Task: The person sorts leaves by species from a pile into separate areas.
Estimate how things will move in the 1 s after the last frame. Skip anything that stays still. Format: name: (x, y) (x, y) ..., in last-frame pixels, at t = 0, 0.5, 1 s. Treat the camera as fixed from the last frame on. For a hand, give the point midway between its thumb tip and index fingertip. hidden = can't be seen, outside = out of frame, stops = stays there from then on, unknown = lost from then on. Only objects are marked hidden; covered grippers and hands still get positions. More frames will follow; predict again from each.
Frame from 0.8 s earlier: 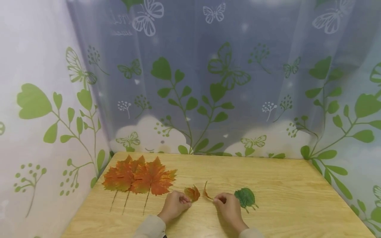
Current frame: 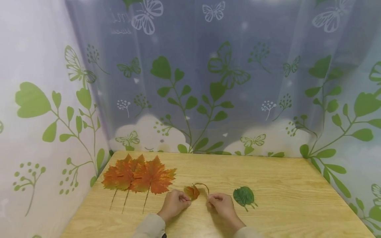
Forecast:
right hand: (208, 194) (200, 199) unknown

